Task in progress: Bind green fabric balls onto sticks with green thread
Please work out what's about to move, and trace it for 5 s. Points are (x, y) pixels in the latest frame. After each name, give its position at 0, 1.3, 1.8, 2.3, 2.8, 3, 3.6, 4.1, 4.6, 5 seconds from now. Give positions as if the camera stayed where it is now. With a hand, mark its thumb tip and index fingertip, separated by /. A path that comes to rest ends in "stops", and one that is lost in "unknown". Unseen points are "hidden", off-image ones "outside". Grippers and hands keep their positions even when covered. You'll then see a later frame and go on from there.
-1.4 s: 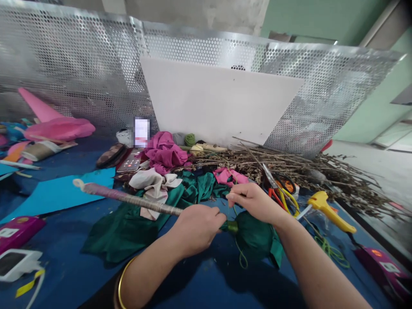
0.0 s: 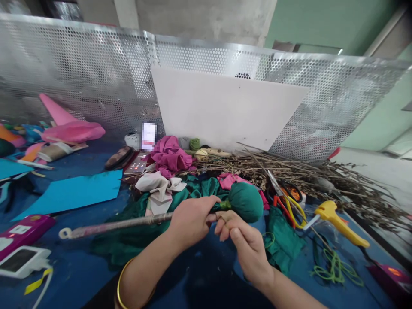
stick with green fabric ball: (244, 202) (244, 200) (245, 198) (245, 201) (244, 197) (243, 196) (244, 191) (246, 193) (252, 199) (251, 196)
green binding thread: (226, 215) (226, 217) (223, 214) (224, 217) (225, 216) (225, 215) (229, 219) (229, 205) (234, 206) (237, 205)
left hand: (211, 215)/(219, 205) (215, 209)/(223, 201) (211, 200)/(218, 197) (212, 202)/(218, 204) (213, 204)/(219, 200) (211, 202)/(218, 195) (213, 201)/(219, 193) (215, 202)/(221, 194) (221, 214)/(220, 206) (228, 222)/(237, 185)
right hand: (234, 228)/(224, 246) (223, 230)/(222, 248) (231, 231)/(221, 238) (222, 232)/(218, 246) (232, 219)/(226, 236) (232, 221)/(228, 232) (238, 209)/(236, 210) (235, 208)/(238, 210) (234, 204)/(236, 216) (232, 204)/(228, 204)

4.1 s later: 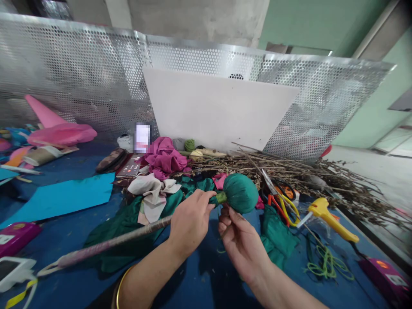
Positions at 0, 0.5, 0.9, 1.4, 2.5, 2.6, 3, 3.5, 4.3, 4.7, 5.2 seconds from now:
stick with green fabric ball: (239, 193) (246, 200) (245, 197) (238, 198) (240, 198) (239, 199) (238, 199) (241, 197) stops
left hand: (209, 204)/(215, 196) (215, 215)/(215, 207) (222, 223)/(230, 185) (210, 219)/(211, 222) (213, 219)/(214, 208) (212, 220)/(209, 219) (211, 221)/(211, 222) (213, 218)/(213, 201) (210, 210)/(215, 199) (218, 225)/(218, 206) (209, 220)/(219, 213)
right hand: (228, 209)/(232, 211) (228, 205)/(230, 217) (226, 205)/(222, 205) (223, 208)/(223, 217) (224, 208)/(228, 219) (223, 208)/(227, 218) (222, 210)/(225, 219) (225, 207)/(231, 221) (219, 213)/(220, 218) (220, 211)/(219, 213) (220, 211)/(224, 221)

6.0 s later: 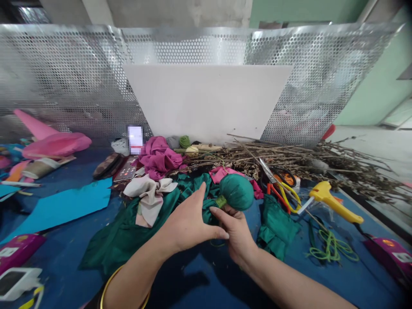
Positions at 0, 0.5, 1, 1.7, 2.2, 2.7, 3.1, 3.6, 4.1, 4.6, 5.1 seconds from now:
stick with green fabric ball: (236, 191) (234, 192) (232, 193) (229, 187) (234, 187) (233, 186) (231, 185) (219, 170) (235, 174) (230, 179) (236, 186)
green binding thread: (221, 203) (219, 204) (217, 205) (213, 202) (217, 203) (216, 201) (219, 209) (227, 240) (232, 228) (223, 222) (220, 208)
left hand: (225, 233)/(204, 182) (227, 222)/(225, 207) (211, 221)/(214, 222) (203, 210)/(205, 209) (202, 210)/(207, 197) (201, 206)/(205, 195) (199, 205)/(206, 191) (193, 191)/(198, 179) (198, 197)/(207, 180) (194, 200)/(205, 184) (204, 205)/(208, 191)
right hand: (213, 207)/(214, 207) (212, 210)/(211, 208) (210, 211)/(212, 214) (210, 212)/(217, 217) (217, 208)/(220, 222) (218, 211)/(225, 226) (214, 209)/(209, 203) (231, 232)/(225, 250) (221, 207)/(218, 192) (223, 219)/(222, 229) (216, 232)/(218, 246)

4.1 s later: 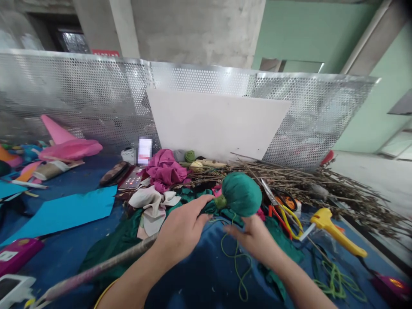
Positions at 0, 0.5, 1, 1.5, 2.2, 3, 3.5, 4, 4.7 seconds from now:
stick with green fabric ball: (241, 194) (235, 198) (241, 206) (239, 212) (252, 245) (263, 264) (241, 229) (243, 211) (245, 214)
green binding thread: (236, 249) (228, 241) (225, 227) (234, 257) (241, 254) (243, 251) (247, 208) (239, 213) (220, 226)
left hand: (205, 213)/(214, 197) (200, 216)/(211, 201) (209, 222)/(212, 207) (208, 227)/(214, 221) (212, 239)/(219, 239) (213, 247)/(233, 245) (197, 228)/(215, 219) (200, 224)/(215, 208) (205, 228)/(218, 214)
right hand: (226, 226)/(223, 210) (229, 238)/(227, 249) (220, 251)/(222, 268) (229, 232)/(231, 251) (240, 225)/(241, 238) (236, 219)/(240, 228) (260, 203)/(260, 208) unknown

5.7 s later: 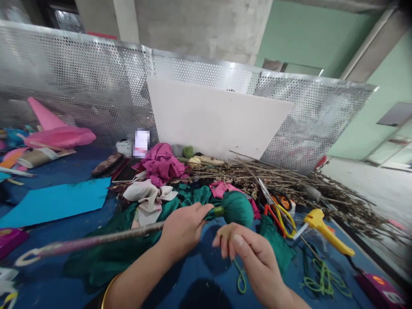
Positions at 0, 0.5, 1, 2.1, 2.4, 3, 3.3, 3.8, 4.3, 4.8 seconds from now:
stick with green fabric ball: (236, 210) (242, 236) (252, 251) (241, 207) (244, 208) (239, 206) (246, 216) (243, 212) (243, 242) (253, 255)
green binding thread: (239, 268) (241, 252) (235, 229) (227, 223) (227, 223) (219, 223) (225, 227) (228, 231) (234, 224) (236, 226)
left hand: (202, 220)/(212, 208) (201, 229)/(217, 223) (214, 236)/(228, 232) (198, 219)/(211, 205) (200, 220)/(214, 205) (200, 220)/(213, 207) (207, 227)/(219, 214) (208, 223)/(214, 211) (204, 231)/(216, 229) (218, 236)/(225, 233)
right hand: (236, 235)/(234, 264) (241, 216)/(232, 228) (236, 210)/(227, 211) (227, 225)/(227, 204) (220, 228)/(220, 212) (218, 260)/(211, 262) (226, 239)/(225, 271) (214, 257)/(217, 281) (241, 217)/(235, 232) (236, 214)/(231, 225)

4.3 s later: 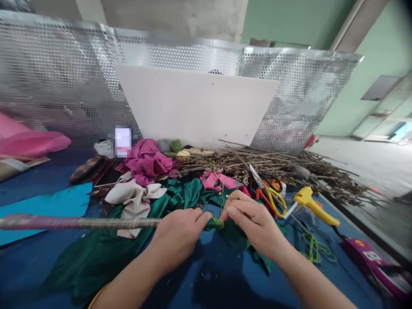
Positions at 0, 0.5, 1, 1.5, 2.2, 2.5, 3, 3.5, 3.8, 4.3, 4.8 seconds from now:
stick with green fabric ball: (234, 230) (243, 243) (240, 240) (242, 242) (236, 226) (240, 213) (237, 205) (235, 202) (238, 204) (230, 204) (234, 229)
green binding thread: (221, 215) (225, 217) (226, 214) (225, 217) (229, 204) (222, 224) (214, 211) (209, 215) (212, 223) (206, 213) (218, 226)
left hand: (194, 225)/(207, 221) (207, 229)/(215, 225) (200, 226)/(208, 226) (204, 229)/(210, 227) (192, 221)/(208, 215) (187, 222)/(204, 209) (190, 222)/(204, 204) (195, 222)/(207, 207) (199, 222)/(208, 207) (194, 220)/(204, 209) (197, 228)/(210, 220)
right hand: (227, 208)/(223, 224) (224, 205)/(221, 216) (228, 201)/(219, 208) (227, 201)/(220, 210) (242, 197)/(243, 208) (234, 193)/(234, 194) (207, 234)/(203, 226) (222, 241)/(214, 263) (211, 250)/(212, 271) (215, 239)/(209, 253) (226, 212)/(216, 218)

